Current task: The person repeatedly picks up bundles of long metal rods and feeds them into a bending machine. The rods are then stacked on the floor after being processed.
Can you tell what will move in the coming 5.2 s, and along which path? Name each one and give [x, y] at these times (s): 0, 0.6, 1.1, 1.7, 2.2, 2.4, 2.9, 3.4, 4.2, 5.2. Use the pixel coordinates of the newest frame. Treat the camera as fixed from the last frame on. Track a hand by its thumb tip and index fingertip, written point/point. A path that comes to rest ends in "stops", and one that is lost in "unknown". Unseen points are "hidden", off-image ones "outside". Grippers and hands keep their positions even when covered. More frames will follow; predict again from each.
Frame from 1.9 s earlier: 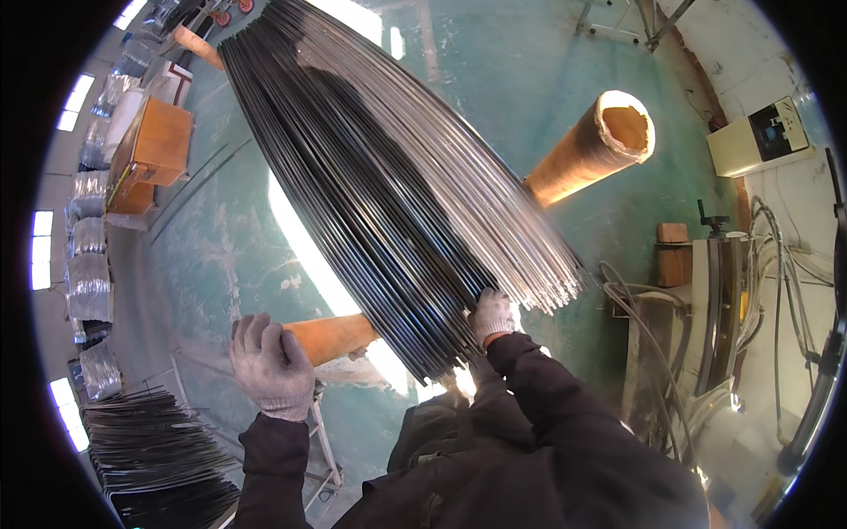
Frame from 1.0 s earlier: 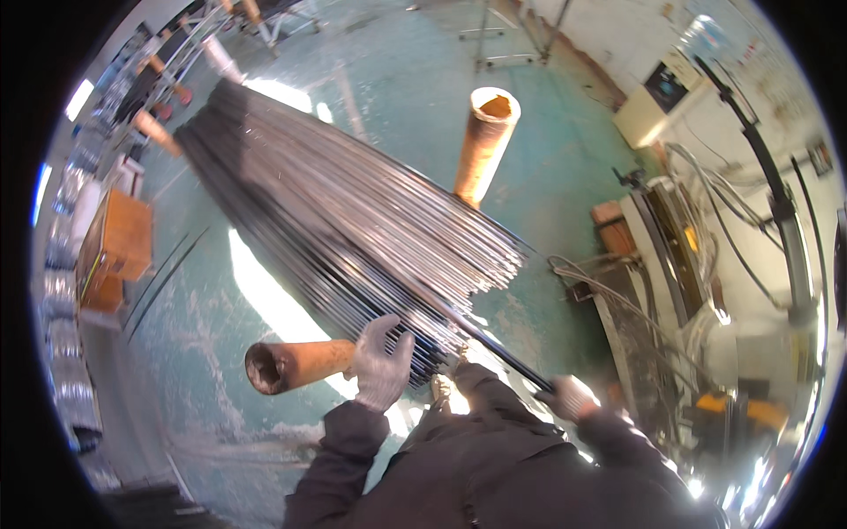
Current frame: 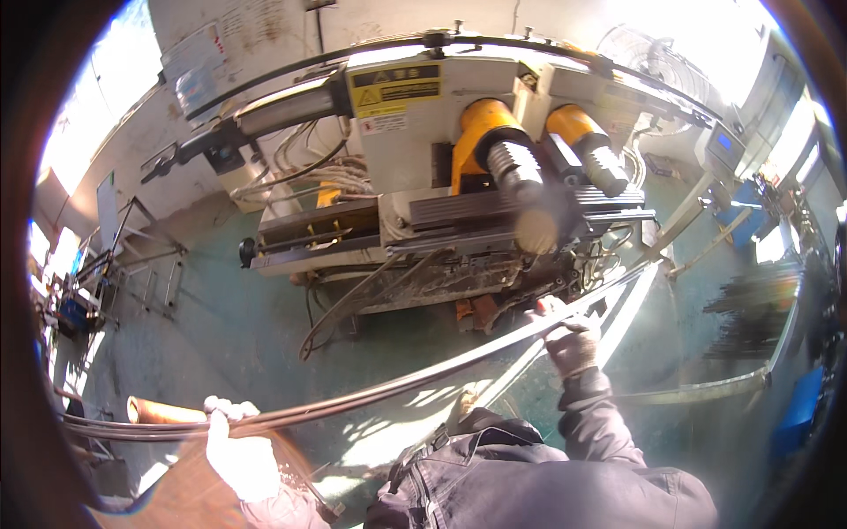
bundle of long metal rods: [443, 366] [516, 243] [464, 226] [459, 221] [444, 247] [459, 232] [397, 232] [405, 243] [488, 289] [457, 221]
left hand: [217, 410]/[218, 406] [228, 268]/[243, 272] [317, 222]/[327, 228] [324, 215]/[338, 215] [299, 231]/[311, 227] [327, 222]/[345, 221] [227, 249]/[239, 242] [180, 263]/[183, 261] [269, 297]/[281, 286] [286, 241]/[311, 233]
right hand: [569, 323]/[557, 299] [583, 232]/[584, 225] [567, 204]/[558, 205] [568, 202]/[551, 209] [586, 260]/[570, 265] [563, 267]/[557, 273] [535, 331]/[530, 341] [522, 382]/[520, 397] [535, 333]/[535, 336] [574, 226]/[572, 225]

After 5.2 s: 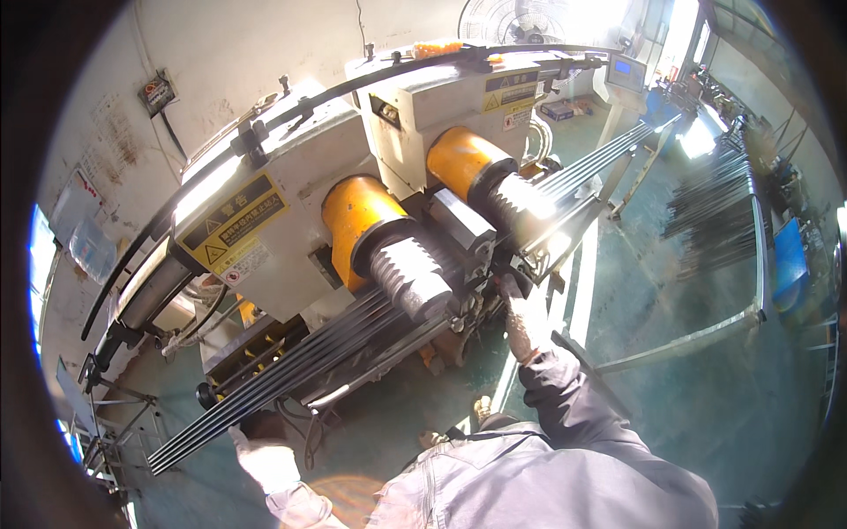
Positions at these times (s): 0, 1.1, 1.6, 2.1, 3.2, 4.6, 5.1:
bundle of long metal rods: [377, 317] [444, 271] [431, 263] [458, 262] [459, 266] [480, 266] [498, 266]
left hand: [232, 425]/[247, 407] [98, 270]/[107, 255] unknown
right hand: [504, 282]/[502, 274] [471, 227]/[463, 222] [464, 220]/[462, 206] [466, 221]/[463, 208] [462, 230]/[462, 218] [465, 245]/[464, 234] [471, 261]/[469, 251]

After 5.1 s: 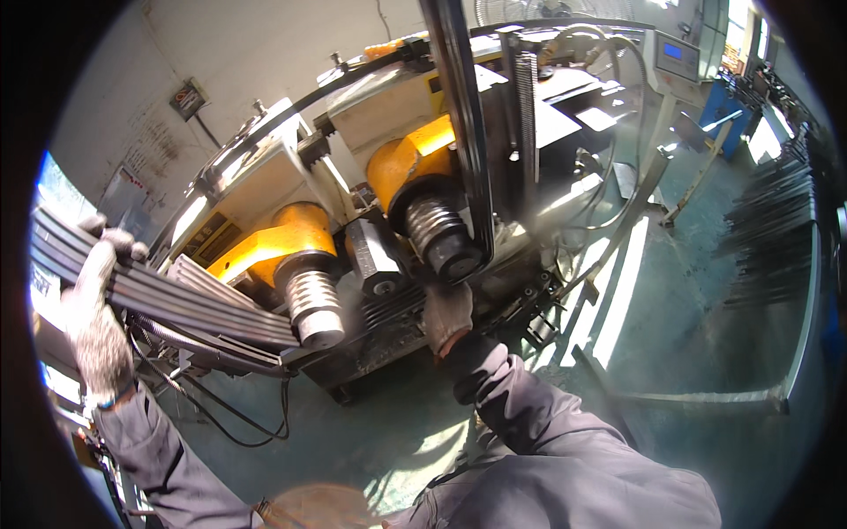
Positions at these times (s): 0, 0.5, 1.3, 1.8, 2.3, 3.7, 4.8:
bundle of long metal rods: [390, 311] [728, 443] hidden hidden hidden hidden hidden
bundle of long metal rods: hidden hidden hidden hidden hidden outside [334, 471]
left hand: [103, 259]/[100, 229] [385, 477]/[401, 465] [543, 490]/[538, 482] outside outside outside [213, 506]/[217, 501]
right hand: [418, 286]/[422, 272] [732, 425]/[735, 420] [743, 343]/[742, 331] [494, 476]/[488, 463] outside outside [456, 409]/[456, 386]

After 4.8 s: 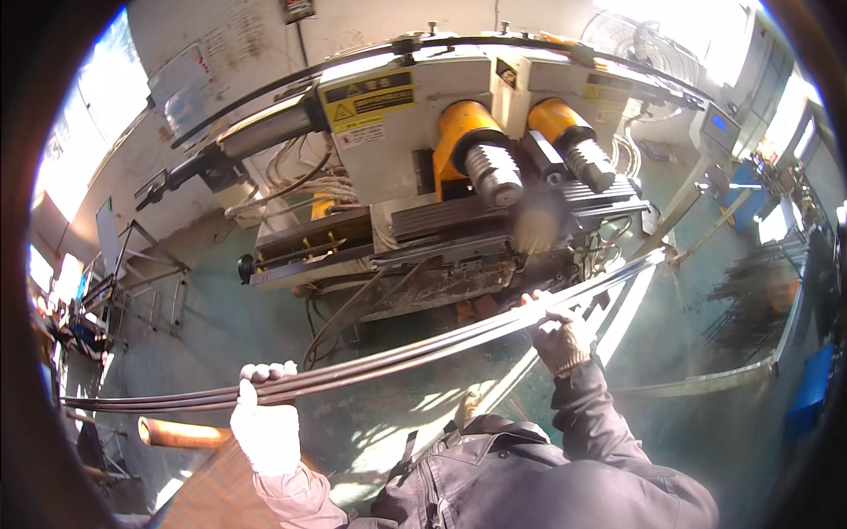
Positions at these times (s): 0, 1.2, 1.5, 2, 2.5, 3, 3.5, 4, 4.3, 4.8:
bundle of long metal rods: [443, 344] [452, 225] [439, 231] [435, 231] [437, 235] [367, 245] [392, 256] [493, 284] [479, 309] [459, 268]
left hand: [238, 385]/[245, 378] [280, 235]/[295, 230] [289, 240]/[300, 238] [282, 242]/[293, 240] [336, 237]/[357, 238] [192, 275]/[201, 271] [173, 289]/[182, 283] [192, 316]/[204, 303] [328, 310]/[332, 307] [312, 272]/[328, 259]
right hand: [549, 313]/[549, 295] [545, 208]/[544, 210] [539, 221]/[540, 217] [547, 210]/[541, 219] [555, 262]/[552, 263] [529, 355]/[523, 362] [518, 380]/[520, 386] [514, 329]/[514, 338] [545, 328]/[549, 336] [543, 293]/[541, 302]

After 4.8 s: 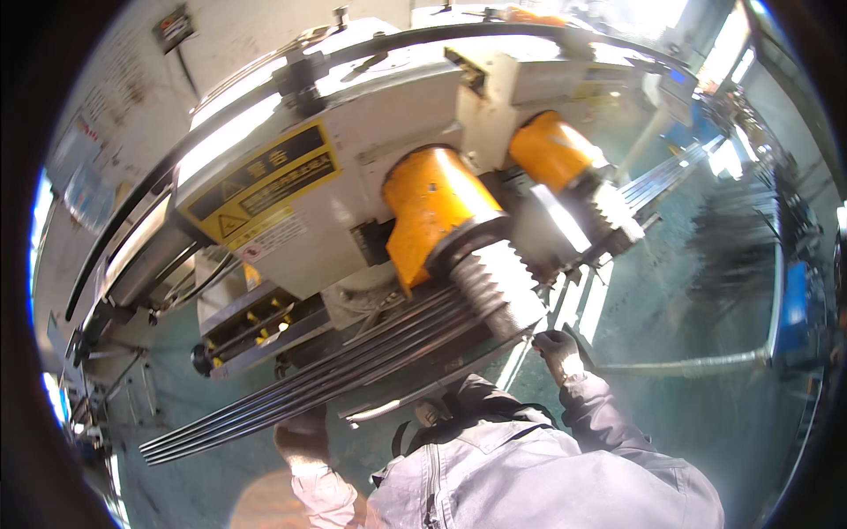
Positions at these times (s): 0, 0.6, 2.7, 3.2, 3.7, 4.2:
bundle of long metal rods: [437, 324] [478, 263] [428, 220] [435, 222] [421, 234] [452, 279]
left hand: [282, 405]/[291, 382] [259, 408]/[249, 398] unknown
right hand: [539, 337]/[537, 343] [568, 242]/[547, 247] [537, 214]/[531, 198] [530, 211]/[525, 196] [536, 213]/[531, 198] [518, 248]/[516, 238]

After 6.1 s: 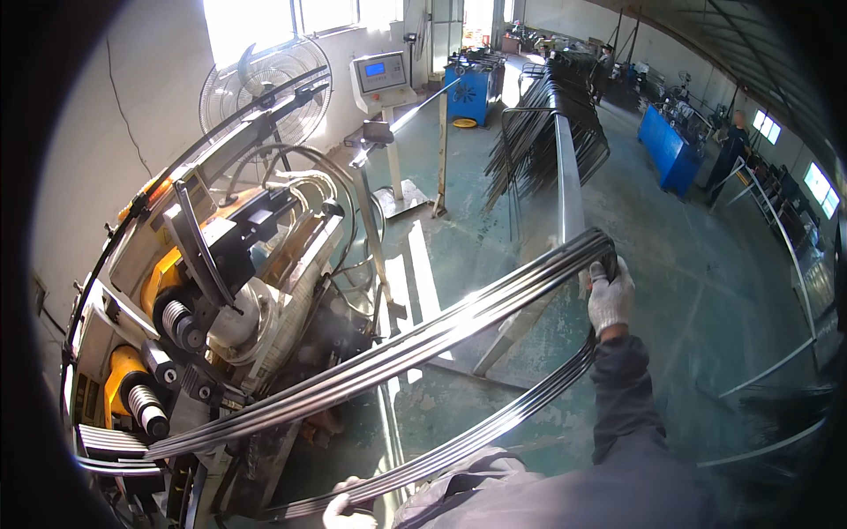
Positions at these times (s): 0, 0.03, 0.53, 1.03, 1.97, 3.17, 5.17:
bundle of long metal rods: [602, 284] [610, 267] hidden hidden hidden hidden hidden
left hand: [344, 495]/[349, 485] [364, 489]/[374, 481] [440, 464]/[431, 451] outside unknown
right hand: [594, 261]/[597, 265] [602, 249]/[607, 253] [572, 169]/[580, 169] [447, 450]/[438, 445] outside outside [207, 372]/[205, 359]

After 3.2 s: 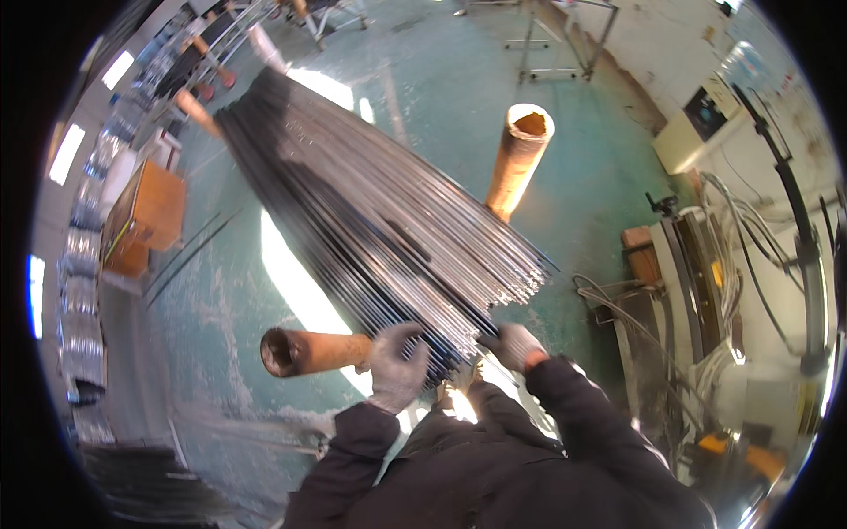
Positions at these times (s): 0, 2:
bundle of long metal rods: [390, 245] [728, 479]
left hand: [416, 342]/[411, 331] [749, 372]/[743, 376]
right hand: [479, 343]/[500, 346] [715, 522]/[719, 520]

